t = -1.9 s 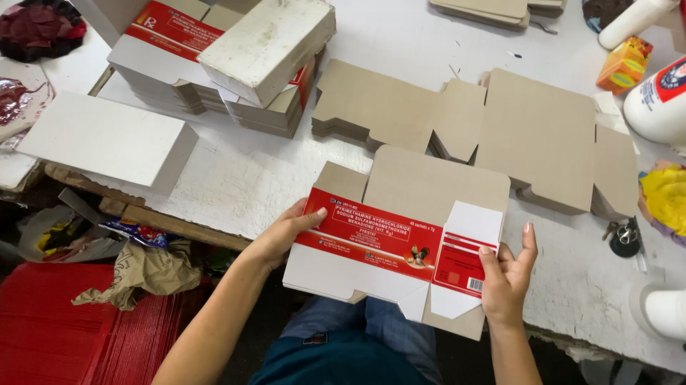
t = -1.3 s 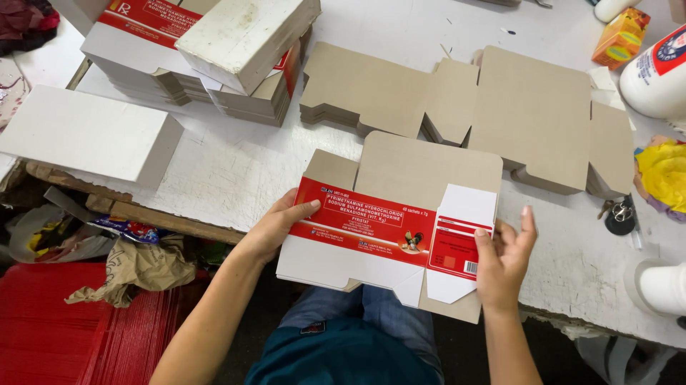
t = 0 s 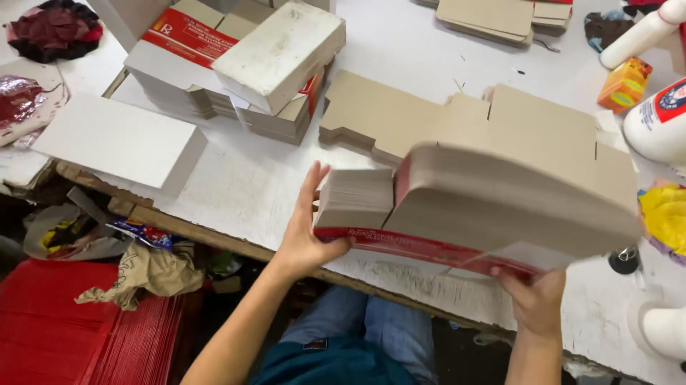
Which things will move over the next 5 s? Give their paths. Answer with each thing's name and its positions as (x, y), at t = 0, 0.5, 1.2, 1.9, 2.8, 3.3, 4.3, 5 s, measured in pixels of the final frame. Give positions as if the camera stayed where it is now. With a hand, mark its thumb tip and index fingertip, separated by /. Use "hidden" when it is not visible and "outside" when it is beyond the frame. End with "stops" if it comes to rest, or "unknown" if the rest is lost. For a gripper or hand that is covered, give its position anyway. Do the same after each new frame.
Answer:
stack of folded red-and-white cartons: (466, 214) (477, 245) (415, 256) (418, 259) (395, 258) (276, 71) (204, 5) (197, 8)
worn white rectangular block: (280, 53) (280, 53) (279, 48) (132, 65) (87, 150) stops
left hand: (346, 239)/(315, 162) (357, 244)/(347, 207) (318, 89)/(277, 11) (153, 129)/(91, 45) (312, 289)/(307, 287) (165, 115)/(173, 115) (255, 121)/(204, 85) (289, 114)/(202, 91)
right hand: (500, 267)/(531, 226) (498, 277)/(528, 240) (478, 293)/(513, 262) (477, 295)/(494, 256) (461, 296)/(488, 253) (376, 134)/(439, 85) (279, 43)/(335, 30) (319, 67)/(344, 61)

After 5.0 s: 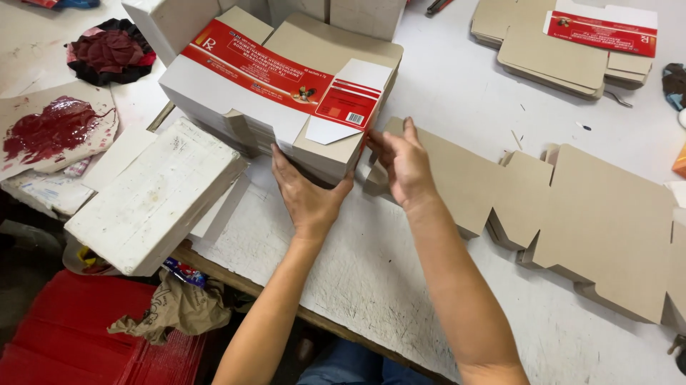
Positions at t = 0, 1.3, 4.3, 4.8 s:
stack of folded red-and-white cartons: (287, 82) (299, 110) stops
worn white rectangular block: (156, 197) (238, 173) (330, 101) (330, 101)
left hand: (352, 174)/(271, 146) (267, 201)/(203, 118) unknown
right hand: (390, 132)/(411, 119) (411, 264)/(417, 231) (414, 263)/(409, 240) (413, 261)/(409, 237)

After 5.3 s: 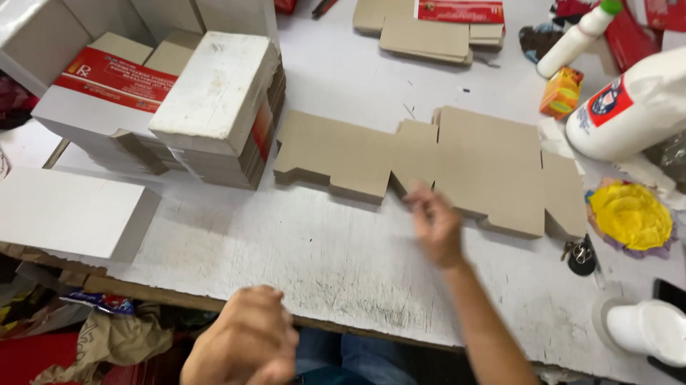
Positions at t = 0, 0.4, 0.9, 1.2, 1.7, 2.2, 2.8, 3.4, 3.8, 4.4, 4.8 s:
die-cut carton blank with red print: (442, 166) (448, 170) (414, 269) (387, 288) (423, 290) (421, 289) (423, 285) (421, 285) (420, 287) (416, 289) (415, 289)
right hand: (409, 212)/(407, 191) (444, 216)/(446, 177) (437, 319)/(439, 301) (439, 332)/(459, 296) (434, 309)/(464, 266) (436, 315)/(464, 271) (635, 346)/(677, 343) (633, 348)/(661, 343) (659, 361)/(659, 342) (446, 299)/(437, 283) (447, 299)/(436, 287)

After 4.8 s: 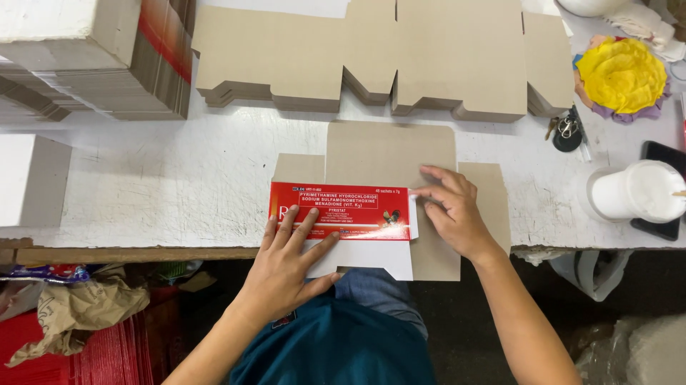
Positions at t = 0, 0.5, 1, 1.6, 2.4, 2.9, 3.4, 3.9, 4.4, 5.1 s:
die-cut carton blank with red print: (390, 205) (392, 206) (390, 205) (378, 206) (357, 200) (349, 200) (350, 200) (276, 165) (275, 260) hidden
die-cut carton blank with red print: (399, 53) (399, 53) (399, 53) (399, 53) (399, 53) (399, 53) (398, 43) (342, 227) (334, 201) (375, 195)
left hand: (342, 277)/(337, 236) (339, 273)/(336, 236) (338, 285)/(335, 233) (330, 282)/(331, 232) (332, 283)/(321, 227) (402, 247)/(400, 208) (401, 245)/(399, 207) (395, 241)/(393, 210) (362, 238)/(364, 226) (307, 241)/(303, 204)
right hand: (429, 207)/(415, 197) (434, 220)/(415, 213) (522, 222)/(529, 191) (489, 223)/(512, 175) (416, 225)/(427, 188) (413, 194)/(432, 139) (417, 91)/(415, 41) (398, 253)/(395, 216) (401, 215)/(419, 176) (413, 207)/(435, 166)

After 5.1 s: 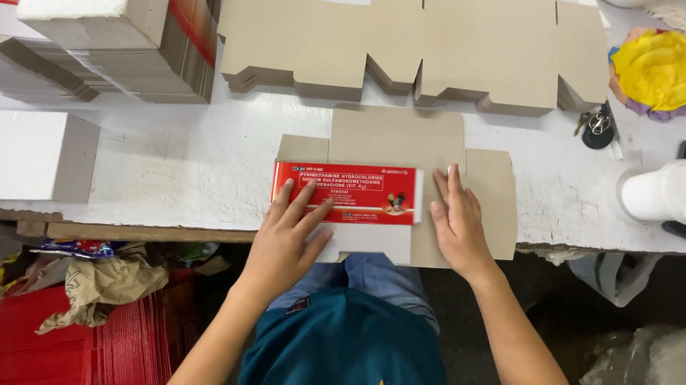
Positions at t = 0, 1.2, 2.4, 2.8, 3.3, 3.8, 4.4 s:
left hand: (326, 232)/(322, 196) (334, 240)/(312, 189) (334, 238)/(312, 188) (332, 238)/(310, 188) (335, 271)/(307, 187) (333, 268)/(308, 191) (330, 273)/(308, 186)
right hand: (431, 204)/(455, 165) (433, 201)/(422, 184) (439, 233)/(420, 215) (439, 209)/(420, 194) (445, 203)/(432, 178) (440, 197)/(424, 178) (519, 219)/(543, 177)

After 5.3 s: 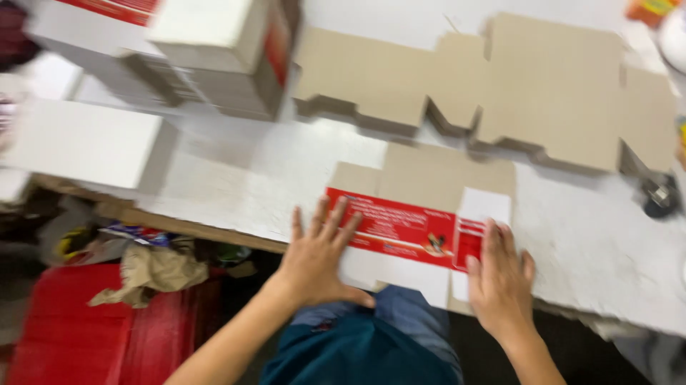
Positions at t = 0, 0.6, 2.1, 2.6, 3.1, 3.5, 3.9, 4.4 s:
die-cut carton blank with red print: (423, 227) (383, 229) (290, 177) (290, 177) (290, 177) (290, 177) hidden hidden
die-cut carton blank with red print: (488, 86) (488, 86) hidden (398, 214) (370, 220) (369, 216) (413, 223) (421, 219)
left hand: (370, 299)/(352, 207) (446, 265)/(454, 246) (379, 237)/(367, 224) (380, 241)/(383, 234) (342, 231)/(372, 223) (312, 217)/(345, 205) (334, 247)/(337, 208) (352, 253)/(340, 207)
right hand: (469, 256)/(491, 219) (483, 226)/(505, 179) unknown

